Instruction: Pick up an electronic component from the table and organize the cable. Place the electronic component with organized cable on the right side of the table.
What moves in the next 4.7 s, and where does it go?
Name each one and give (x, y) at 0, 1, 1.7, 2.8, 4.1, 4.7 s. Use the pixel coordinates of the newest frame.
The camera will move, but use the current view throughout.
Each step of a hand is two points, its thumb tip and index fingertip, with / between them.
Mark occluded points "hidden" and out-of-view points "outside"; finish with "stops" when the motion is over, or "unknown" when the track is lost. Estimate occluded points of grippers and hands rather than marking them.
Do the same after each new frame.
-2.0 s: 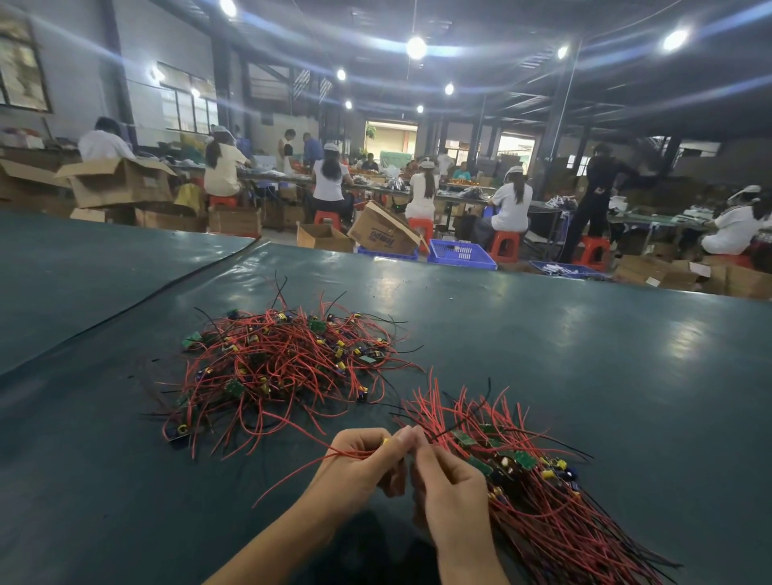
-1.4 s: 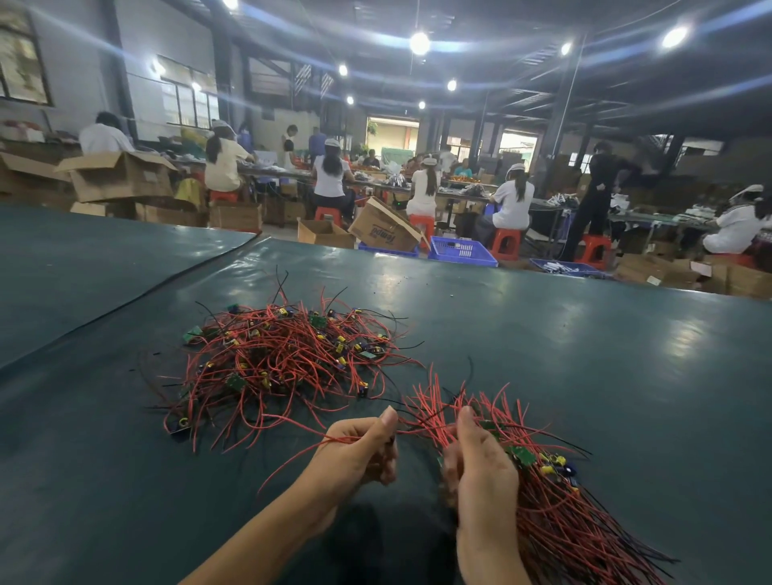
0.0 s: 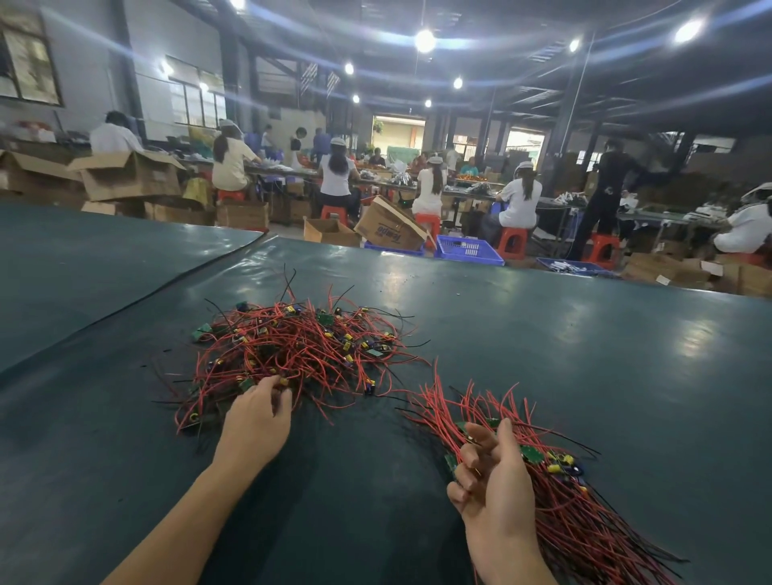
small circuit board with red and black wires: (281, 386) (406, 411) (414, 415) (413, 441) (422, 444) (411, 429)
left hand: (288, 390)/(278, 374) (429, 447)/(427, 441) (391, 411)/(397, 384) (422, 412)/(427, 445) (432, 425)/(421, 466) (425, 408)/(411, 455)
right hand: (501, 415)/(459, 427) (423, 426)/(400, 430) (431, 434)/(426, 417) (430, 423)/(407, 425) (439, 414)/(421, 426) (505, 406)/(484, 410)

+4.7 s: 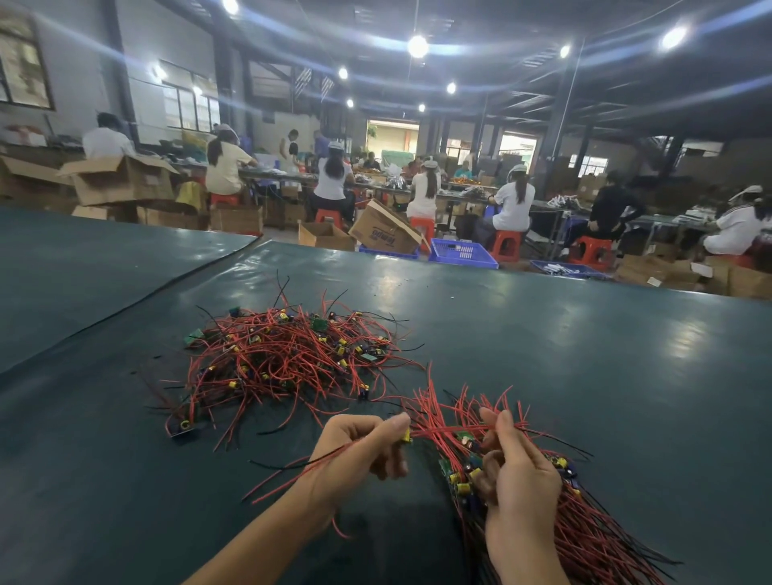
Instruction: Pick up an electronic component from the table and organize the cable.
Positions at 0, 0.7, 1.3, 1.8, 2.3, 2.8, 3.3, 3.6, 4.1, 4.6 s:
small circuit board with red and black wires: (404, 435) (405, 446) (424, 438) (410, 437) (405, 449) (404, 445) (399, 445) (410, 460) (415, 463) (493, 458)
left hand: (418, 414)/(405, 462) (411, 435)/(405, 470) (432, 466)/(424, 480) (406, 420)/(423, 468) (429, 435)/(422, 483) (429, 442)/(415, 487) (425, 433)/(428, 481) (437, 457)/(418, 501) (431, 459)/(400, 498) (362, 432)/(354, 420)
right hand: (499, 411)/(477, 415) (421, 428)/(396, 459) (427, 430)/(419, 440) (420, 432)/(411, 436) (423, 429)/(411, 438) (474, 416)/(464, 421) (409, 429)/(393, 446) (488, 417)/(470, 421) (427, 424)/(395, 503) (512, 429)/(487, 464)

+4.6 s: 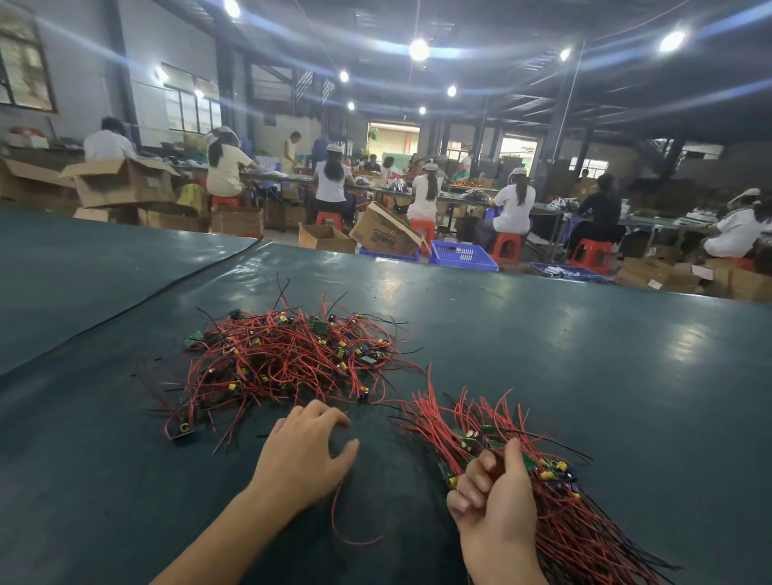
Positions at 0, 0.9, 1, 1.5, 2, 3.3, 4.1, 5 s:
small circuit board with red and black wires: (343, 457) (361, 448) (363, 459) (378, 486) (410, 451) (388, 418) (423, 433) hidden
left hand: (362, 434)/(353, 423) (375, 405)/(369, 444) (381, 414)/(374, 453) (395, 435)/(404, 480) (407, 434)/(414, 448) (376, 412)/(392, 414) (387, 421)/(393, 436) (316, 421)/(299, 388)
right hand: (511, 432)/(486, 467) (437, 427)/(416, 447) (411, 439)/(401, 452) (380, 462)/(376, 473) (422, 435)/(417, 459) (407, 439)/(409, 426) (413, 430)/(403, 443) (473, 390)/(478, 362)

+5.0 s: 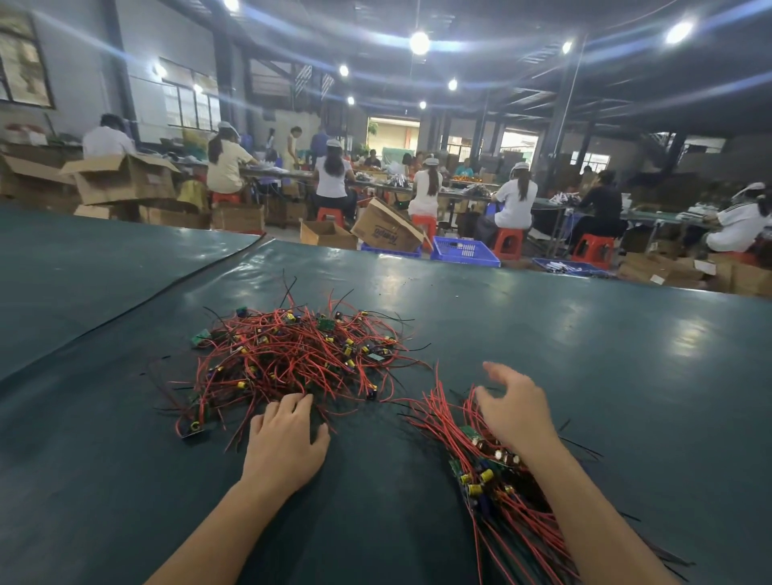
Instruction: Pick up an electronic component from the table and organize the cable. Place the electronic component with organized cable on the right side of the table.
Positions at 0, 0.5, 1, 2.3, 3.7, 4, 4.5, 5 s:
small green circuit board with curled wires: hidden hidden (529, 417) hidden (507, 369) stops
small circuit board with red and black wires: hidden hidden hidden hidden (366, 403) (417, 429) (400, 420) (395, 423)
left hand: (325, 418)/(308, 385) (325, 418)/(309, 386) (326, 417)/(310, 389) (328, 419)/(315, 393) (374, 432)/(375, 438) (379, 419)/(399, 441) (400, 437)/(397, 402) (370, 436)/(389, 417)
right hand: (483, 387)/(486, 359) (525, 405)/(534, 403) (536, 408)/(539, 403) (493, 390)/(504, 387) (369, 408)/(369, 398) (395, 435)/(374, 445) (366, 446)/(379, 496) (385, 438)/(396, 487)

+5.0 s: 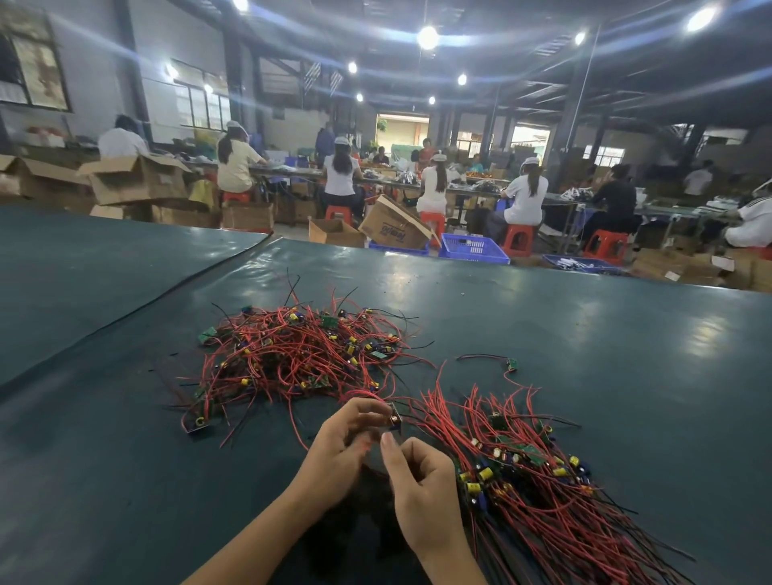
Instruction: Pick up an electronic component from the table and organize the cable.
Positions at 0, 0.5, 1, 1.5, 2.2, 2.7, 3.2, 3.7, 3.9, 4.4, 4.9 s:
small circuit board with red and black wires: (393, 420) (353, 382) (368, 384) (398, 425) (378, 403) (394, 430) (360, 381) (393, 448) (394, 440) (413, 429) (411, 444)
left hand: (369, 432)/(388, 414) (345, 386)/(344, 381) (360, 383)/(357, 390) (411, 420)/(416, 435) (389, 391)/(393, 425) (423, 422)/(412, 457) (352, 372)/(375, 390) (406, 399)/(406, 466) (404, 397)/(400, 461) (416, 418)/(428, 450) (427, 443)/(414, 471)
right hand: (383, 435)/(393, 483) (392, 445)/(403, 427) (371, 449)/(387, 410) (420, 426)/(394, 428) (475, 390)/(459, 387) (444, 415)/(423, 423) (479, 406)/(444, 407) (404, 426)/(377, 458) (402, 431)/(386, 444) (415, 423)/(405, 428) (420, 422)/(406, 437)

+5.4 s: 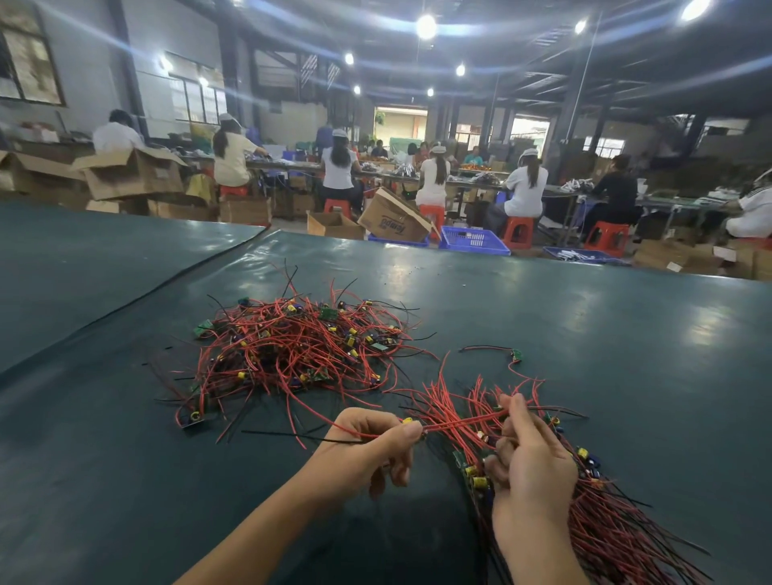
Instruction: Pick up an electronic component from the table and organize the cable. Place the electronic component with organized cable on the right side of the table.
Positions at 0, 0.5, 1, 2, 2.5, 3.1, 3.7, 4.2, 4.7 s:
small circuit board with red and black wires: (410, 426) (407, 429) (431, 418) hidden hidden hidden hidden hidden hidden
small circuit board with red and black wires: (391, 445) (391, 445) (391, 445) (391, 446) (371, 421) (386, 413) (402, 432) (421, 431) (425, 420)
left hand: (421, 425)/(406, 465) (422, 429)/(399, 466) (395, 401)/(387, 432) (398, 449)/(393, 429) (378, 394)/(371, 405) (391, 389)/(405, 409) (410, 411)/(405, 443) (412, 484)/(443, 425) (425, 453)/(440, 422)
right hand: (508, 394)/(497, 402) (450, 403)/(435, 412) (526, 395)/(499, 400) (449, 424)/(441, 407) (381, 445)/(390, 414) (422, 425)/(419, 414) (414, 420)/(408, 420) (440, 410)/(430, 404) (453, 423)/(445, 407)

